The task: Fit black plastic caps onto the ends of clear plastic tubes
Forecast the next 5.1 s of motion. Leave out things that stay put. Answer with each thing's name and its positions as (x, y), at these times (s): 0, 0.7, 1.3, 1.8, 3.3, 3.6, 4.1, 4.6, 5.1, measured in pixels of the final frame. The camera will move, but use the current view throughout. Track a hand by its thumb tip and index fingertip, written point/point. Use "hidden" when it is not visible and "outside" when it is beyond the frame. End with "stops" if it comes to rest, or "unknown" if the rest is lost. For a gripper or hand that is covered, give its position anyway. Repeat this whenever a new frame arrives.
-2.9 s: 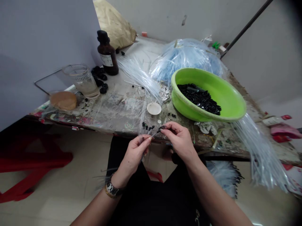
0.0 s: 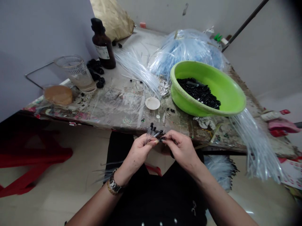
bunch of clear tubes with black caps: (147, 138) (142, 135) (146, 138) (148, 139) (145, 136) (144, 136) (143, 136) (142, 135) (139, 134)
small black plastic cap: (160, 140) (159, 132) (159, 134) hidden hidden hidden hidden hidden hidden
small black plastic cap: (174, 111) (174, 111) (174, 111) (174, 111) (174, 111) (178, 116) (179, 120) (177, 114) (158, 104)
left hand: (157, 142)/(157, 146) (152, 137)/(154, 133) (156, 142)/(158, 135) (154, 148)/(159, 147) (152, 139)/(155, 142) (152, 138)/(154, 141) (152, 138)/(153, 140) (150, 136)/(152, 138) (147, 134)/(149, 136)
right hand: (164, 140)/(164, 145) (165, 136)/(165, 135) (162, 135)/(162, 136) (163, 133)/(165, 127) (175, 113)/(173, 113) (178, 118)/(175, 117) (180, 120)/(177, 121) (177, 115)/(175, 118) (159, 103)/(158, 106)

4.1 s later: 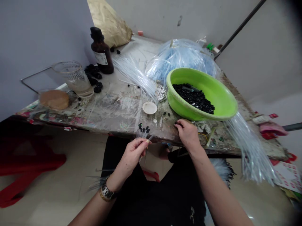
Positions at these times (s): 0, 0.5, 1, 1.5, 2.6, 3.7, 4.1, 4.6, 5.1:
small black plastic cap: (176, 124) (173, 119) (155, 109) (151, 109) (154, 125) (156, 135) (157, 139) (157, 142) (157, 144)
left hand: (149, 142)/(150, 145) (147, 141)/(149, 143) (144, 139)/(147, 141) (143, 139)/(145, 141) (144, 140)/(147, 142) (148, 143)/(151, 143) (149, 144)/(154, 145) (151, 146)/(154, 150) (153, 146)/(155, 148)
right hand: (177, 124)/(174, 125) (174, 120)/(172, 122) (156, 107)/(155, 110) (153, 108)/(152, 110) (157, 125)/(159, 129) (160, 135)/(161, 140) (161, 138)/(163, 144) (160, 142)/(162, 147) (161, 144)/(162, 147)

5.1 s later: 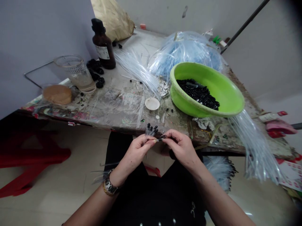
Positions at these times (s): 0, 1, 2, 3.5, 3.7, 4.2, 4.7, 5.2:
bunch of clear tubes with black caps: (147, 138) (147, 141) (149, 140) (143, 135) (142, 134) (140, 133) stops
small black plastic cap: (160, 139) (159, 144) (161, 133) hidden hidden hidden hidden hidden
small black plastic cap: (172, 110) (172, 110) (172, 110) (174, 110) (175, 113) (167, 108) (155, 103) (152, 105)
left hand: (155, 141)/(158, 144) (156, 144)/(156, 149) (157, 145)/(164, 146) (152, 138)/(154, 142) (151, 137)/(153, 141) (149, 136)/(151, 139) stops
right hand: (164, 139)/(164, 143) (162, 145)/(162, 149) (166, 133)/(165, 133) (174, 113)/(172, 113) (175, 115)/(174, 116) (168, 109)/(166, 112) (157, 102)/(156, 105) (154, 104)/(153, 107)

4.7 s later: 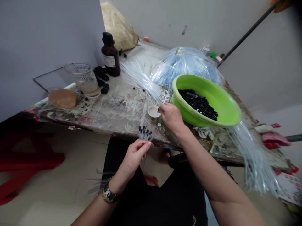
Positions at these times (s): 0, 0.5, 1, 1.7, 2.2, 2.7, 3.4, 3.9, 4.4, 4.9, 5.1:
bunch of clear tubes with black caps: (142, 141) (141, 142) (140, 140) (144, 141) (144, 142) (145, 142) (146, 144) (147, 144) (148, 144) (151, 147) (151, 148)
small black plastic cap: (159, 111) (156, 113) (157, 112) (165, 132) (164, 135) (165, 137) (164, 142) (164, 146) (164, 148) (166, 149) (167, 151)
left hand: (151, 144)/(153, 147) (150, 144)/(151, 146) (150, 142)/(151, 141) (153, 145)/(155, 145) (153, 146)/(156, 146) (153, 146)/(157, 147) (154, 147)/(159, 148) (155, 147)/(158, 151) (157, 149)/(159, 153) (159, 153)/(160, 158) (160, 154)/(161, 160)
right hand: (160, 110)/(159, 112) (157, 112)/(156, 114) (159, 110)/(158, 114) (165, 135)/(165, 138) (164, 137)/(163, 140) (166, 138)/(165, 143) (167, 142)/(166, 146) (167, 146)/(166, 152) (167, 148)/(166, 151) (170, 151)/(166, 150) (169, 152)/(166, 153)

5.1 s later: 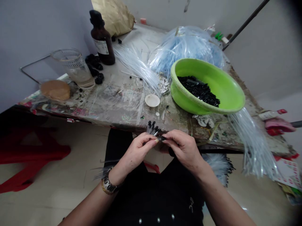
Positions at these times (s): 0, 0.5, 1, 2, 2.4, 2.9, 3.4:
bunch of clear tubes with black caps: (148, 136) (149, 138) (151, 139) (158, 142) (159, 137) (157, 143) (167, 138)
small black plastic cap: (162, 138) (161, 143) (162, 143) (171, 146) (176, 140) hidden hidden
left hand: (157, 142)/(158, 147) (157, 143)/(157, 151) (160, 145)/(159, 152) (167, 149)/(166, 160) (166, 149)/(169, 145) (164, 148)/(162, 125) (188, 137)/(175, 101)
right hand: (165, 140)/(163, 140) (163, 144)/(162, 146) (164, 145)/(163, 147) (173, 149)/(171, 151) (178, 144)/(175, 143) (170, 145)/(168, 143) (150, 182)/(149, 161)

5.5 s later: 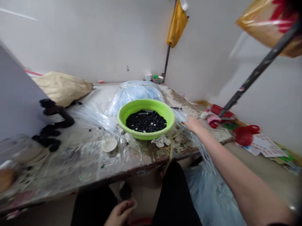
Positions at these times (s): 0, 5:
bunch of clear tubes with black caps: (188, 126) (177, 116)
bunch of uncapped clear tubes: (94, 118) (89, 115)
left hand: (135, 207)/(136, 205) (78, 90)/(79, 91)

